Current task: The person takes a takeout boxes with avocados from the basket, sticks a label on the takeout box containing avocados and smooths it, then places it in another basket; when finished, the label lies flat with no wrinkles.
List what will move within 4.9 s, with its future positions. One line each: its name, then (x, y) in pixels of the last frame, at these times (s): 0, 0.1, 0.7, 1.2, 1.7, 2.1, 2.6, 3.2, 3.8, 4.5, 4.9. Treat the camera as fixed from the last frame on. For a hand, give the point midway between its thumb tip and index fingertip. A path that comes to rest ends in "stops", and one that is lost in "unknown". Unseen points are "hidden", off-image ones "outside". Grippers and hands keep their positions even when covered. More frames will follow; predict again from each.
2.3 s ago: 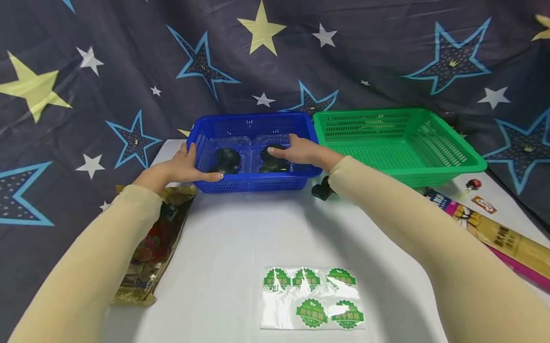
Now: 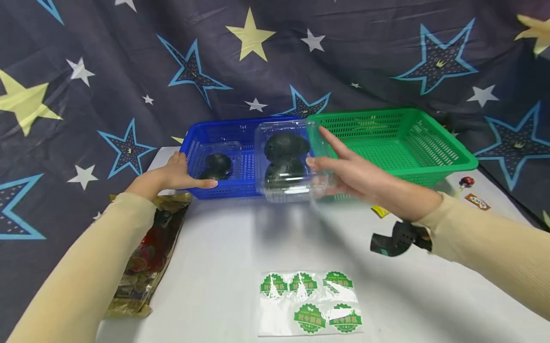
clear takeout box with two avocados: (288, 160) (291, 174) (293, 231) (288, 228) (288, 229) (288, 231) (288, 226) (291, 226) (291, 227) (295, 222) (293, 222)
right hand: (323, 142) (328, 157) (325, 218) (316, 214) (317, 216) (317, 216) (319, 215) (323, 196) (331, 212) (339, 217) (332, 206)

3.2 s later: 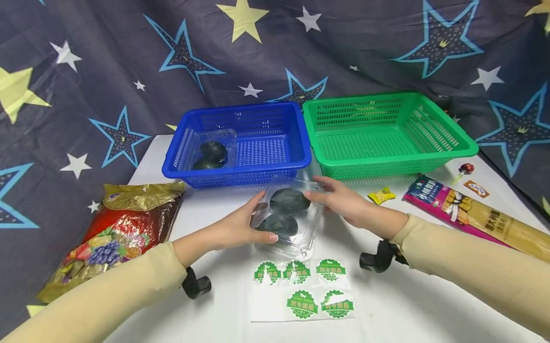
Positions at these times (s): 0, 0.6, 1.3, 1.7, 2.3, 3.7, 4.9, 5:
left hand: (278, 211) (271, 204) (264, 192) (265, 202) unknown
right hand: (318, 185) (326, 201) (333, 207) (327, 195) (320, 193) (304, 282) (269, 269) (269, 270)

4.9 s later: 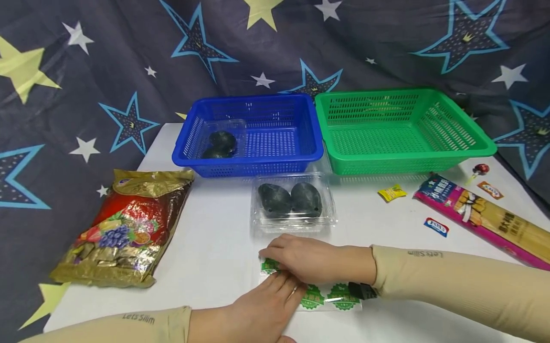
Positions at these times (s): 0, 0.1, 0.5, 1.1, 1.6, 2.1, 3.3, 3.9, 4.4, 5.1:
round green label sticker: (270, 266) (270, 266) (274, 267) (292, 188) stops
left hand: (311, 314) (311, 314) (311, 313) (312, 315) (311, 314) (312, 312) (283, 199) stops
right hand: (277, 262) (277, 262) (281, 266) (296, 188) (294, 192) (294, 193) (306, 206) (288, 215) (301, 204) (291, 218)

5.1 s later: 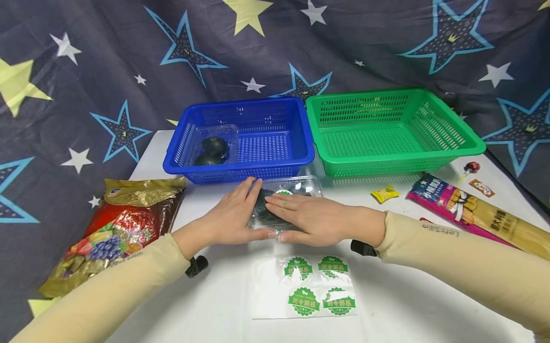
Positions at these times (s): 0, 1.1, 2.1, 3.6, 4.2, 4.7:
right hand: (283, 223) (280, 226) (293, 215) unknown

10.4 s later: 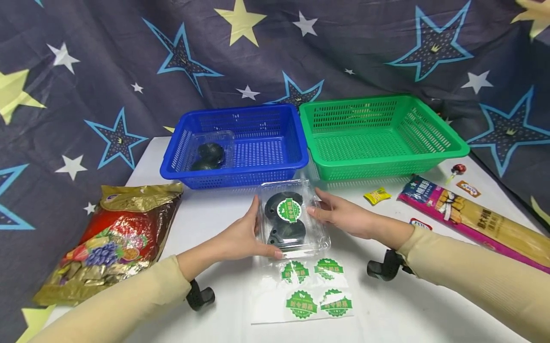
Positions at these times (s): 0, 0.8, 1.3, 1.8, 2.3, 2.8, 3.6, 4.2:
clear takeout box with two avocados: (288, 219) (287, 219) (295, 218) (309, 219) (308, 219) (308, 222) (361, 113) (342, 139)
left hand: (276, 222) (274, 222) (280, 190) (254, 167) (195, 156) unknown
right hand: (319, 198) (319, 204) (325, 206) (340, 206) (341, 206) (345, 202) (390, 95) (364, 124)

